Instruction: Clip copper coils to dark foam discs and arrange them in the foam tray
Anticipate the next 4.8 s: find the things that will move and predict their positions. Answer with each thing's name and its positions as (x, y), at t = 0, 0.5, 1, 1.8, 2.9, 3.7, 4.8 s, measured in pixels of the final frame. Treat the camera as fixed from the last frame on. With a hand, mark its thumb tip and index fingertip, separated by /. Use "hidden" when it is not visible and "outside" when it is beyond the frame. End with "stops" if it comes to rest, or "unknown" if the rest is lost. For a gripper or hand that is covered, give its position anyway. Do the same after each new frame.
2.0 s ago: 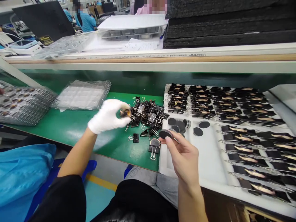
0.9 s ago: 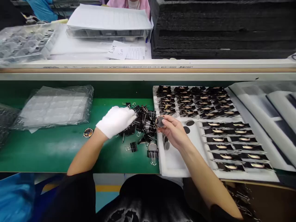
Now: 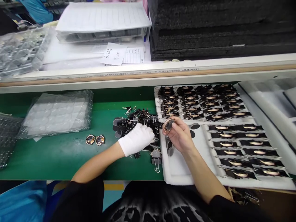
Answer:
copper coil ring: (168, 125) (159, 137) (159, 143) (159, 141) (155, 136) (155, 135) hidden
dark foam disc: (169, 125) (159, 139) (159, 146) hidden hidden hidden hidden
black binder clip: hidden (148, 120) (148, 130) (156, 131) (158, 125) (157, 125) (160, 126)
left hand: (154, 140)/(148, 137) (146, 115)/(145, 120) (149, 121)/(143, 129) (148, 108)/(157, 120) (159, 111)/(159, 117) (156, 117)/(157, 113) (153, 107)/(154, 103)
right hand: (171, 123)/(170, 119) (161, 139)/(156, 135) (161, 143)/(157, 142) (159, 143)/(152, 139) (158, 138)/(154, 135) (158, 137)/(154, 135) (164, 132)/(166, 122)

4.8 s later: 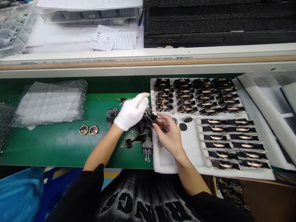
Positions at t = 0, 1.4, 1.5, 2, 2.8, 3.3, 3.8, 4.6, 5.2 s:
copper coil ring: hidden (158, 122) (158, 121) (151, 120) (141, 119) (143, 117) (176, 131) (194, 120) hidden
dark foam disc: hidden (157, 123) (156, 123) (150, 122) (140, 121) (143, 118) hidden hidden hidden
black binder clip: (151, 117) (167, 122) (166, 123) (160, 123) (150, 123) (151, 121) (179, 133) (190, 126) hidden
black binder clip: hidden (154, 115) (153, 114) (150, 121) (132, 112) (136, 112) (173, 129) (197, 114) hidden
dark foam disc: (183, 126) (183, 126) (183, 126) (183, 126) (183, 126) (183, 126) (183, 126) (186, 123) (187, 141)
left hand: (144, 97)/(147, 94) (151, 110)/(150, 118) (148, 105)/(153, 109) (136, 102)/(150, 113) (112, 87)/(130, 107) (122, 86)/(138, 105) (175, 136)/(160, 139) (194, 111)/(178, 114) (200, 118)/(193, 116)
right hand: (155, 124)/(157, 114) (157, 126)/(157, 119) (156, 125)/(158, 120) (153, 132)/(148, 127) (138, 122)/(150, 124) (140, 120)/(152, 122) (169, 144)/(163, 146) (187, 130)/(180, 125) (187, 148)/(181, 139)

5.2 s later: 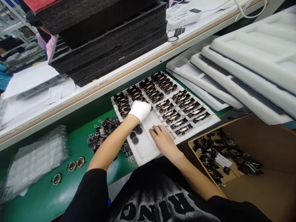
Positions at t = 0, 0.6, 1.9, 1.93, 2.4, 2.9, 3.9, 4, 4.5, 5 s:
copper coil ring: (80, 162) (80, 162) (80, 165) (80, 165) (87, 152) (112, 138) (116, 138) (115, 137) (114, 146) (115, 139)
dark foam disc: (154, 130) (156, 130) (139, 141) (137, 142) (114, 138) (116, 137) (121, 135) (121, 136) (118, 145) (119, 140)
black binder clip: hidden hidden hidden hidden hidden hidden (99, 158) (101, 158) (96, 161) (115, 130)
left hand: (149, 109)/(147, 110) (150, 111)/(145, 111) (86, 169)/(82, 159) (87, 169)/(82, 160) (95, 152)/(90, 148) (117, 141)/(116, 135) (104, 157)/(96, 157) (104, 158)/(98, 160) (101, 158)/(98, 162) (109, 127)/(114, 131)
right hand: (157, 135)/(150, 131) (155, 135)/(151, 130) (139, 143)/(136, 139) (136, 143)/(134, 138) (114, 140)/(114, 133) (120, 142)/(113, 141) (118, 138)/(118, 133) (118, 139)/(118, 134) (117, 150)/(115, 143) (118, 145)/(117, 138)

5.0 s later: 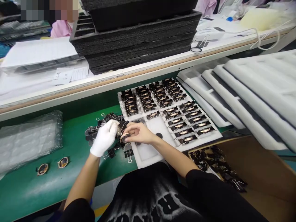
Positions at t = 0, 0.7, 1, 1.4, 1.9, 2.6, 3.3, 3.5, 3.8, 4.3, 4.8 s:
copper coil ring: (124, 136) (125, 131) (131, 123) (131, 124) (133, 125) (128, 136) (132, 129) (133, 128) (133, 127) (133, 125) (135, 126)
dark foam disc: (125, 138) (124, 132) (131, 123) (130, 124) (132, 124) (127, 136) (130, 130) (131, 129) (131, 127) (132, 125) (134, 128)
black binder clip: (121, 126) (123, 123) (122, 122) (124, 123) (138, 120) hidden hidden hidden hidden hidden (138, 128)
black binder clip: hidden hidden hidden hidden hidden (116, 130) (126, 125) (128, 123) (129, 121) (123, 122) (128, 124)
left hand: (116, 123)/(119, 128) (110, 111)/(120, 121) (111, 111)/(118, 121) (115, 113)/(118, 118) (92, 121)/(98, 127) (109, 125)/(110, 131) (127, 124)/(123, 125) (126, 123)/(127, 119) (126, 123)/(126, 119) (117, 119)/(119, 117) (122, 122)/(124, 119)
right hand: (125, 143)/(123, 135) (122, 135)/(123, 130) (129, 124)/(133, 120) (127, 126)/(132, 122) (134, 120)/(136, 119) (123, 139)/(122, 138) (126, 132)/(125, 130) (127, 130)/(126, 128) (128, 128)/(128, 126) (128, 125)/(128, 125) (128, 129)/(128, 127)

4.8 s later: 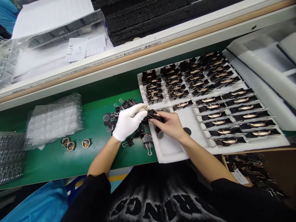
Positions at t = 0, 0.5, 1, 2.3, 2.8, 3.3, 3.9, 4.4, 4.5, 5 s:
copper coil ring: (158, 117) (157, 119) (171, 127) hidden (184, 109) (186, 112) stops
black binder clip: (161, 119) (162, 120) (180, 127) (194, 111) stops
black binder clip: (151, 114) (149, 116) (162, 126) hidden hidden hidden (179, 114) stops
copper coil ring: (86, 143) (86, 143) (86, 143) (86, 143) (86, 143) (86, 143) (90, 143) (94, 143) (98, 139) (126, 122)
dark foam disc: (187, 131) (187, 131) (187, 131) (183, 131) (183, 129) (184, 130) (184, 135) (165, 135) (158, 136) (140, 122)
left hand: (145, 111)/(146, 107) (146, 112)/(147, 107) (165, 127)/(165, 122) (183, 114)/(178, 112) (184, 114)/(174, 110) (180, 114)/(174, 108) (87, 135)/(81, 131) (101, 144)/(95, 140) (103, 141)/(97, 137) (121, 118)/(121, 119)
right hand: (151, 119)/(150, 117) (153, 122)/(149, 116) (177, 136)/(188, 106) (184, 130)/(180, 127) (184, 130)/(180, 126) (185, 131)/(179, 125) (182, 134)/(178, 127) (164, 138)/(162, 132) (159, 138)/(156, 133) (146, 126)/(141, 125)

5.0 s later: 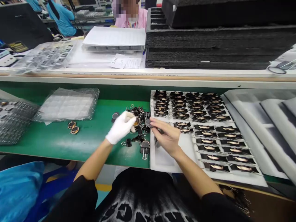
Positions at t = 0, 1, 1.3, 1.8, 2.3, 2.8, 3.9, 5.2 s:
copper coil ring: (136, 121) (150, 127) (152, 126) (155, 127) (161, 122) (167, 117) (171, 116) (160, 127)
dark foam disc: (149, 123) (150, 127) (152, 126) (155, 128) (161, 122) (167, 116) (172, 115) (160, 127)
black binder clip: hidden hidden hidden (150, 120) (156, 117) (160, 115) (170, 122) hidden
black binder clip: hidden hidden hidden hidden hidden hidden (128, 112) (152, 122)
left hand: (133, 116)/(132, 118) (141, 122)/(141, 118) (120, 132)/(118, 129) (149, 123)/(146, 124) (156, 121)/(155, 116) (153, 112)/(154, 112) (131, 114)/(127, 111) (149, 125)/(147, 120)
right hand: (152, 128)/(149, 125) (149, 127)/(149, 128) (152, 126)/(151, 127) (154, 129)/(151, 127) (158, 124)/(157, 120) (167, 116)/(165, 116) (172, 114)/(166, 115) (155, 129)/(153, 126)

